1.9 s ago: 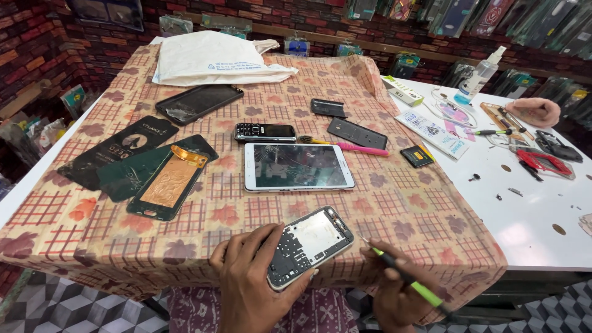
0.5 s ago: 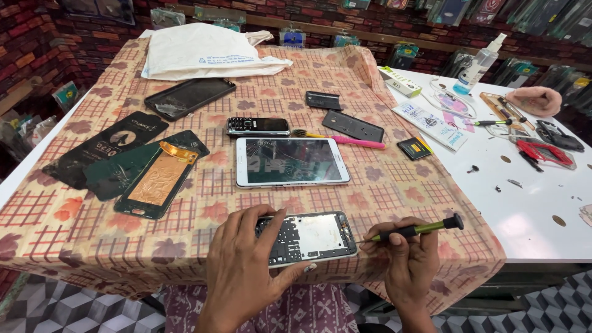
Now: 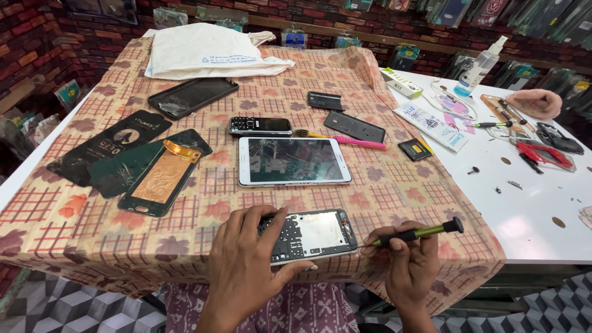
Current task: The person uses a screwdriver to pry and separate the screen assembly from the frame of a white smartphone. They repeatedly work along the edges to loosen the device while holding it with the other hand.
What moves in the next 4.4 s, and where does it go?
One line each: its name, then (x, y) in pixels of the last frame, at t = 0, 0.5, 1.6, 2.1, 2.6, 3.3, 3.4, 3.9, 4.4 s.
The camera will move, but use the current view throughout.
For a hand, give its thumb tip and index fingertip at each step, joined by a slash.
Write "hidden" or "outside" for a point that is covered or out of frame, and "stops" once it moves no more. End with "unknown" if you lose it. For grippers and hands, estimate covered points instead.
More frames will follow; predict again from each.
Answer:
white smartphone with exposed inner frame: (306, 236) (305, 235) (302, 235) (303, 235) (303, 234) (307, 245) (308, 246) (307, 248) (307, 263)
green and black screwdriver: (411, 235) (417, 250) (402, 269) (397, 256) (378, 268) (353, 300) (351, 300) (350, 303) (361, 294)
left hand: (312, 264)/(285, 208) (311, 262)/(283, 209) (308, 263)/(283, 209) (309, 263)/(284, 208) (310, 262)/(280, 212) (310, 276)/(280, 225) (312, 276)/(279, 228) (310, 276)/(275, 231) (317, 290)/(274, 257)
right hand: (397, 235)/(399, 227) (404, 246)/(410, 236) (382, 257)/(386, 248) (382, 251)/(388, 242) (358, 255)/(363, 248) (341, 286)/(348, 282) (339, 285)/(346, 284) (348, 291)/(349, 283) (348, 274)/(356, 270)

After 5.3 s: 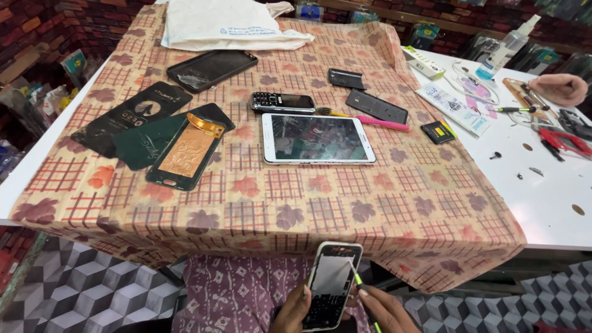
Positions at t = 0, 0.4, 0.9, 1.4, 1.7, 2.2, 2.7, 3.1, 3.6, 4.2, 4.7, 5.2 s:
white smartphone with exposed inner frame: (330, 286) (323, 299) (360, 246) (355, 234) (352, 234) (341, 240) (334, 240) (334, 241) (331, 240) (331, 244) (327, 241) (334, 244)
green and black screwdriver: (367, 303) (366, 317) (403, 265) (392, 247) (391, 245) (394, 245) (389, 243) (390, 242) (382, 289) (345, 284) (347, 276) (357, 273)
left hand: (303, 283)/(306, 271) (299, 282)/(310, 275) (331, 262)/(365, 238) (333, 238)/(368, 229) (330, 236)/(365, 230) (315, 237)/(352, 235) (307, 236)/(347, 234) (308, 234)/(346, 234) (298, 235)/(347, 230) (296, 241)/(345, 229) (291, 237)/(343, 229) (302, 239)/(348, 235)
right hand: (368, 318)/(364, 294) (370, 323)/(367, 299) (403, 275)/(406, 251) (395, 248)/(402, 231) (395, 248)/(399, 233) (398, 248)/(390, 231) (392, 243)/(377, 228) (394, 241)/(378, 226) (383, 299)/(373, 264) (347, 294)/(337, 261) (344, 287)/(334, 256) (356, 282)/(341, 254)

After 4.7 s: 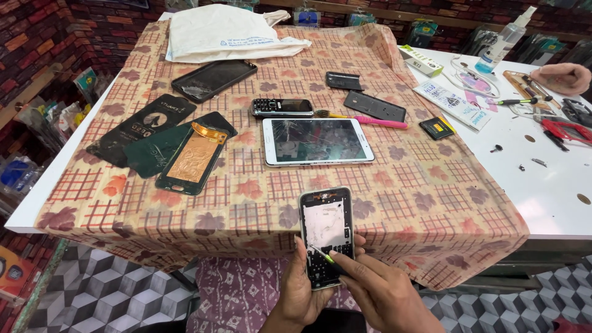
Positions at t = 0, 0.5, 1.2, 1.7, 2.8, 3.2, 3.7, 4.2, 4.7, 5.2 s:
white smartphone with exposed inner frame: (327, 239) (334, 241) (341, 250) stops
green and black screwdriver: (349, 272) (358, 269) (369, 267) (372, 264) (405, 273) (403, 257) (404, 260) (397, 250) (399, 246) (397, 318)
left hand: (293, 235)/(343, 226) (303, 237)/(348, 232) (312, 244)/(339, 248) (319, 247)/(346, 255) (317, 243)/(355, 248) (315, 242)/(358, 249) (318, 244)/(356, 245) (314, 240)/(355, 246) (315, 241)/(356, 247) (306, 245)/(358, 239)
right hand: (346, 283)/(335, 253) (357, 278)/(342, 251) (350, 267)/(358, 251) (356, 270)/(362, 253) (388, 272)/(395, 256) (393, 257)/(396, 238) (395, 263)/(399, 243) (386, 251)/(387, 236) (388, 249)/(388, 232) (389, 324)/(386, 299)

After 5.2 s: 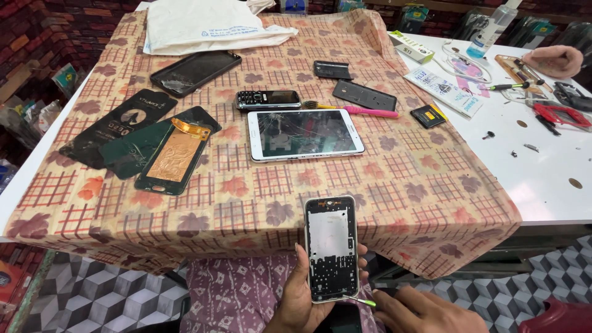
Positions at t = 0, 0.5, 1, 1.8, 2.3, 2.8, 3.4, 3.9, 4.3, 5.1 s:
white smartphone with exposed inner frame: (331, 248) (331, 249) (307, 241) (308, 241) (309, 242) (303, 239) (298, 238) (296, 237) (302, 239) (301, 240)
green and black screwdriver: (390, 311) (370, 313) (356, 309) (394, 300) (385, 302) (373, 302) (365, 301) (368, 300) (376, 307) (389, 313)
left hand: (295, 243)/(349, 234) (296, 244)/(348, 233) (266, 250)/(325, 223) (274, 248)/(320, 221) (275, 250)/(320, 221) (269, 250)/(312, 218) (266, 248)/(306, 217) (263, 245)/(310, 220) (267, 243)/(320, 223) (266, 243)/(316, 221)
right hand: (382, 318)/(379, 293) (362, 324)/(357, 293) (343, 313)/(340, 286) (381, 311)/(380, 286) (373, 307)/(372, 283) (357, 300)/(362, 280) (348, 295)/(351, 282) (351, 297)/(355, 280) (360, 305)/(365, 282) (374, 314)/(379, 290)

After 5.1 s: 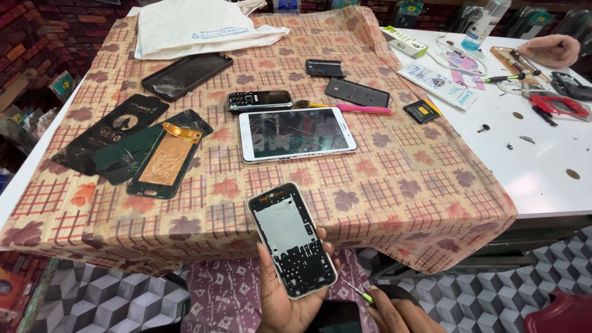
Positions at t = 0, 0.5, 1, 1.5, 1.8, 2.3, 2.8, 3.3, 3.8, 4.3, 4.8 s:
white smartphone with exposed inner frame: (292, 240) (299, 242) (307, 243) (304, 244) (305, 244) (311, 245) (296, 244) (295, 243) (302, 245) (306, 243) (288, 241)
green and black screwdriver: (386, 311) (383, 307) (381, 296) (381, 314) (375, 311) (373, 309) (362, 309) (376, 307) (368, 301) (367, 300) (375, 302)
left hand: (257, 244)/(308, 221) (264, 249)/(312, 221) (272, 244)/(326, 226) (268, 248)/(316, 221) (271, 250)/(317, 221) (282, 255)/(322, 223) (262, 251)/(307, 221) (260, 253)/(304, 220) (268, 252)/(313, 222) (269, 249)/(321, 226) (258, 252)/(300, 219)
right hand: (371, 312)/(376, 288) (368, 305)/(372, 281) (368, 294)/(366, 276) (370, 316)/(366, 289) (365, 317)/(361, 289) (364, 312)/(357, 286) (346, 306)/(348, 286) (367, 310)/(363, 284) (357, 302)/(356, 283) (353, 297)/(345, 288) (361, 301)/(363, 279)

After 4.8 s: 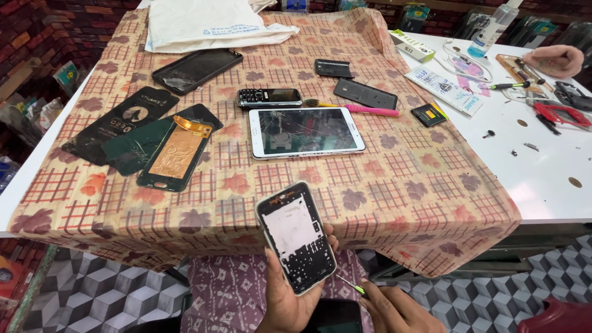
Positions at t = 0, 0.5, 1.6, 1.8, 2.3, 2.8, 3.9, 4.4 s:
white smartphone with exposed inner frame: (296, 238) (300, 239) (300, 238) (302, 239) (303, 240) (309, 239) (296, 239) (299, 237)
green and black screwdriver: (377, 302) (376, 300) (364, 308) (357, 312) (349, 310) (346, 309) (371, 303) (366, 300)
left hand: (266, 248)/(307, 217) (268, 250)/(310, 217) (269, 247)/(310, 217) (272, 249)/(314, 219) (274, 252)/(316, 221) (279, 251)/(322, 226) (263, 248)/(307, 217) (266, 246)/(310, 218)
right hand: (363, 300)/(367, 279) (364, 297)/(367, 277) (351, 307)/(352, 287) (343, 308)/(345, 291) (332, 305)/(334, 289) (335, 304)/(329, 294) (359, 304)/(361, 282) (353, 297)/(353, 280)

